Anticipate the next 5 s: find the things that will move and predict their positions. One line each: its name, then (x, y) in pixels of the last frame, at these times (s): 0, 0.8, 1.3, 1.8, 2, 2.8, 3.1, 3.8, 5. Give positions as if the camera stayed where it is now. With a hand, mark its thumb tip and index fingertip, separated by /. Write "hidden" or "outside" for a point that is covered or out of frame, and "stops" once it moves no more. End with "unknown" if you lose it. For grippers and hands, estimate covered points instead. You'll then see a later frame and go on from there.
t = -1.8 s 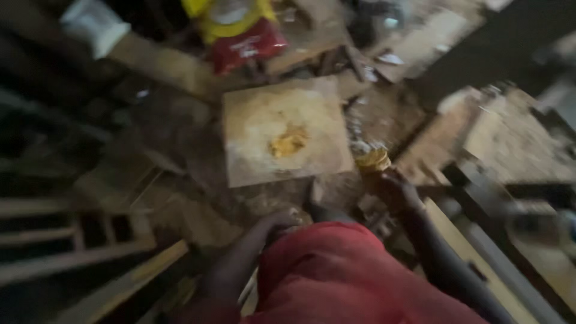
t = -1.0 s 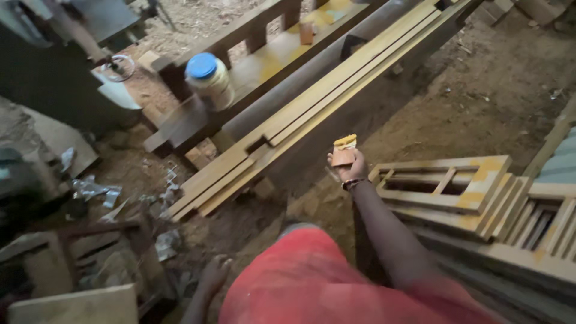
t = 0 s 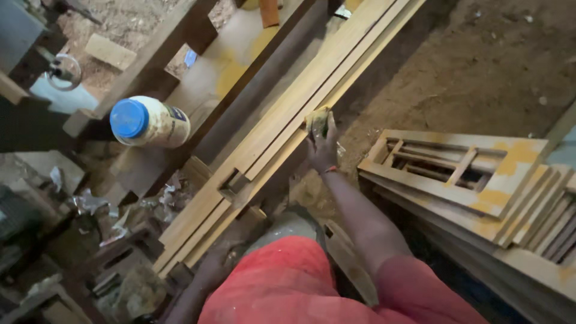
small orange-brown putty scraper with yellow filler: (319, 122) (304, 155) (275, 196) (340, 154) (357, 121) (378, 93) (366, 68) (329, 111) (280, 182)
left hand: (234, 254)/(236, 242) (224, 244)/(230, 233) (225, 239)/(230, 232) (229, 236)/(229, 234) (235, 230)/(232, 231) (249, 229)/(247, 228) (248, 224)/(248, 222) (241, 228)/(245, 222) (247, 215)/(253, 208)
right hand: (308, 137)/(315, 116) (286, 167)/(302, 152) (267, 198)/(275, 194) (347, 153)/(346, 146) (362, 119)/(360, 113) (379, 100)/(375, 88) (369, 76)/(366, 71) (335, 114)/(329, 108) (277, 185)/(279, 181)

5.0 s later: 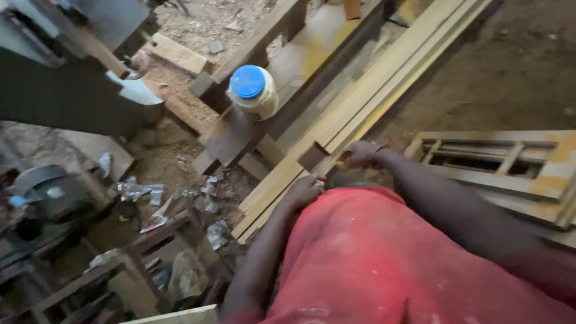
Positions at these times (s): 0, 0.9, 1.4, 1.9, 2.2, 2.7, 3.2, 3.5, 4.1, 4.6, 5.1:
small orange-brown putty scraper with yellow filler: (347, 160) (374, 143) (376, 139) (343, 146) (339, 151) (349, 156) (348, 142) (338, 152) (334, 147) (355, 172) (376, 174)
left hand: (322, 186)/(324, 181) (364, 158)/(360, 161) (356, 169)/(355, 171) (335, 175)/(335, 178) (325, 178)/(326, 179) (320, 178)/(321, 178) (323, 171)/(324, 171) (318, 172)/(320, 172) (301, 184)/(303, 186) (285, 199)/(281, 191) (327, 194)/(318, 169)
right hand: (345, 162)/(344, 160) (396, 121)/(376, 133) (378, 145)/(372, 134) (346, 155)/(342, 141) (340, 158)/(338, 146) (351, 162)/(351, 154) (353, 146)/(350, 133) (343, 161)/(342, 150) (333, 142)/(343, 141) (354, 160)/(343, 163) (382, 161)/(361, 160)

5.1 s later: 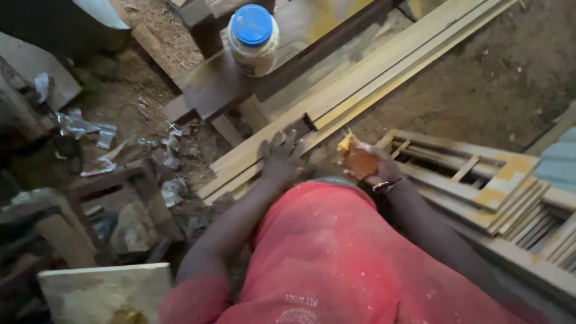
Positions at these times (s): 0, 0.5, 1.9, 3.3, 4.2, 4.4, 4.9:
small orange-brown putty scraper with yellow filler: (358, 159) (339, 144) (301, 154) (330, 156) (283, 173) (288, 170) (294, 185)
left hand: (304, 171)/(301, 144) (319, 171)/(318, 148) (266, 183)/(258, 159) (253, 203)/(227, 186) (229, 199)/(217, 173) (230, 194)/(209, 171) (240, 197)/(215, 178)
right hand: (368, 148)/(347, 143) (348, 151)/(338, 138) (300, 158)/(308, 158) (342, 142)/(318, 144) (282, 151)/(267, 147) (278, 144)/(262, 139) (268, 173)/(250, 169)

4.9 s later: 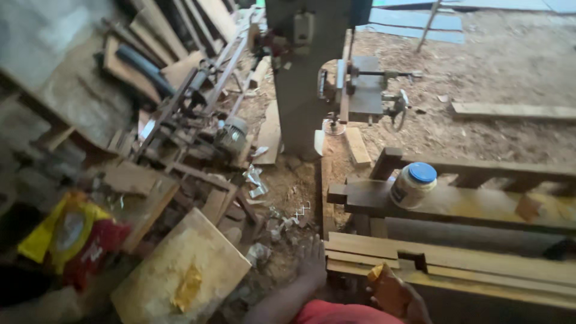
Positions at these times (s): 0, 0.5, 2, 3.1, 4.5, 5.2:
small orange-brown putty scraper with yellow filler: (386, 288) (384, 290) (357, 260) (359, 267) outside (396, 293)
left hand: (329, 271)/(325, 243) (318, 278)/(314, 250) (316, 271)/(312, 259) (310, 261)/(306, 234) (387, 269)/(394, 237) (340, 253)/(346, 242)
right hand: (374, 258)/(359, 249) (397, 280)/(378, 266) (354, 270)/(361, 260) (353, 263)/(362, 279) outside/(414, 320) (404, 297)/(399, 289)

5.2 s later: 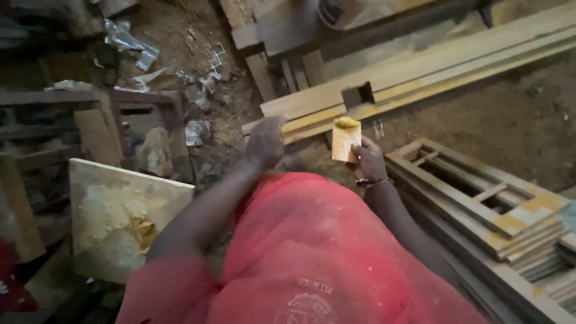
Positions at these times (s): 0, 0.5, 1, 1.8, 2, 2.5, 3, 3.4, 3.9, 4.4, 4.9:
small orange-brown putty scraper with yellow filler: (346, 141) (325, 149) (328, 154) (299, 135) (297, 132) (301, 143) (304, 128) (304, 159) (338, 165) (360, 163) (350, 156)
left hand: (280, 132)/(283, 116) (318, 155)/(323, 160) (305, 170)/(304, 160) (285, 161)/(285, 156) (284, 162)/(284, 158) (278, 164)/(279, 159) (269, 153)/(271, 148) (254, 135)/(252, 126) (296, 134)/(298, 95) (325, 117)/(318, 75) (307, 128)/(311, 97)
right hand: (354, 144)/(348, 135) (339, 147)/(328, 133) (341, 151)/(329, 137) (297, 146)/(302, 132) (295, 143)/(300, 130) (302, 149)/(304, 138) (300, 131)/(309, 134) (309, 145)/(298, 141) (355, 160)/(341, 150) (379, 159)/(365, 149) (371, 154)/(349, 136)

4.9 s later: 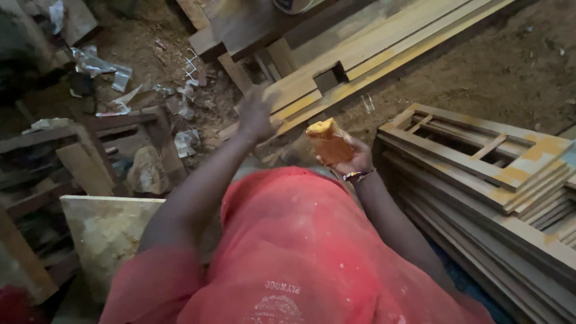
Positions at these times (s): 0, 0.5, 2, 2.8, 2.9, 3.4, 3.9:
small orange-brown putty scraper with yellow filler: (329, 143) (326, 144) (324, 142) (278, 132) (281, 137) (293, 124) (258, 148)
left hand: (284, 123)/(281, 91) (302, 137)/(314, 123) (270, 151)/(268, 145) (249, 159)/(251, 152) (250, 160)/(252, 152) (239, 157)/(243, 151) (224, 147)/(227, 140)
right hand: (350, 137)/(325, 123) (351, 139)/(321, 118) (337, 141)/(326, 125) (288, 145)/(276, 134) (289, 149)/(277, 139) (292, 131)/(292, 120) (259, 156)/(258, 147)

